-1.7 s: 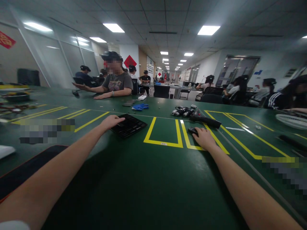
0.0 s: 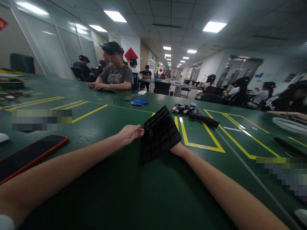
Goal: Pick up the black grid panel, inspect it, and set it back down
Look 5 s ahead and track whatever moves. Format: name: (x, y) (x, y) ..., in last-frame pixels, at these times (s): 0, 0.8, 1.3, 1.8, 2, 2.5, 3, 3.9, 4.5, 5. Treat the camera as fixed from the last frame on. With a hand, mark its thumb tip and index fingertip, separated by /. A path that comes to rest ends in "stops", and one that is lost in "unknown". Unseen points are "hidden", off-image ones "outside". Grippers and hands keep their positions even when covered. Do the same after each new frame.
black grid panel: (160, 135) (161, 135) (161, 134) (161, 134) (160, 134) (145, 119) (117, 117) (113, 116) stops
small glossy black device: hidden hidden hidden hidden hidden (178, 126) (197, 130) stops
left hand: (141, 127)/(141, 126) (152, 133)/(151, 132) (152, 131)/(148, 136) (149, 131)/(149, 130) (153, 138)/(152, 131) (141, 122)/(133, 121) (122, 115)/(114, 115) (160, 147)/(164, 142) (148, 133)/(146, 129) (134, 117)/(133, 122)
right hand: (161, 139)/(156, 134) (160, 138)/(156, 136) (160, 138)/(154, 133) (159, 137)/(155, 135) (160, 138)/(156, 135) (177, 130)/(177, 123) (194, 129)/(199, 125) (162, 143)/(160, 138) (188, 128)/(188, 121) (197, 132)/(200, 128)

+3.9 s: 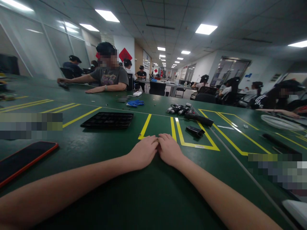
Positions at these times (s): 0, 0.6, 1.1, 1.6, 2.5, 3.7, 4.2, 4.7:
black grid panel: (108, 120) (108, 120) (108, 120) (109, 120) (166, 143) stops
left hand: (156, 149)/(160, 144) (144, 135)/(142, 132) (129, 120)/(128, 124) (118, 121)/(107, 121) (156, 144)/(155, 138) (151, 137)/(147, 139) (152, 138)/(149, 143) (151, 138)/(148, 143)
right hand: (158, 145)/(156, 140) (183, 129)/(183, 122) (192, 132)/(195, 128) (191, 132)/(195, 129) (162, 146)/(158, 138) (163, 149)/(158, 136) unknown

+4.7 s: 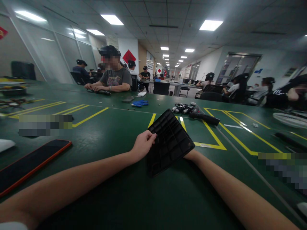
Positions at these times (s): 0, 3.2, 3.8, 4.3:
black grid panel: (169, 142) (165, 142) (114, 119) (109, 117)
left hand: (156, 136)/(154, 141) (157, 145)/(155, 137) (118, 119)/(109, 121) (149, 131)/(157, 127)
right hand: (168, 147)/(162, 136) (163, 146)/(160, 135) (193, 133)/(193, 128) (165, 139)/(167, 130)

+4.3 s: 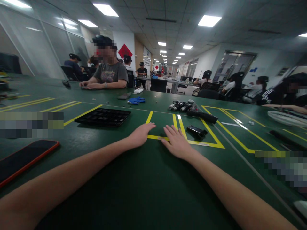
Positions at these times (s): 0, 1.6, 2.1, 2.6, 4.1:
black grid panel: (104, 117) (104, 117) (109, 118) (112, 118) (164, 145)
small glossy black device: (197, 132) (192, 130) (192, 130) (180, 132) hidden
left hand: (146, 131)/(154, 125) (129, 112)/(130, 116) unknown
right hand: (163, 139)/(164, 129) (192, 131)/(195, 127) (190, 131)/(194, 129) (179, 135)/(180, 130) (163, 149)/(159, 135)

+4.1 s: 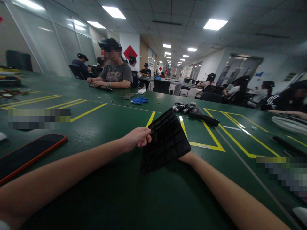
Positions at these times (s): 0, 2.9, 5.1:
left hand: (152, 131)/(151, 135) (154, 138)/(153, 137) (152, 138)/(151, 138)

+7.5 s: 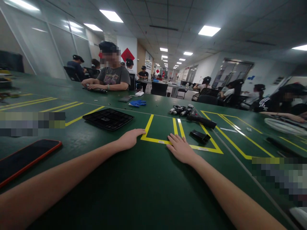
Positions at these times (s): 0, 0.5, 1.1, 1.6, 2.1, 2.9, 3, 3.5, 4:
black grid panel: (109, 118) (109, 118) (109, 118) (109, 118) (129, 127) (168, 145) stops
left hand: (137, 137)/(147, 134) outside/(181, 196) (142, 136)/(138, 133) (116, 110)/(118, 116) unknown
right hand: (166, 145)/(166, 137) (196, 134)/(199, 127) (197, 138)/(200, 133) (198, 137)/(201, 133) (193, 136)/(197, 133) (166, 147)/(161, 138) (166, 147)/(161, 136) stops

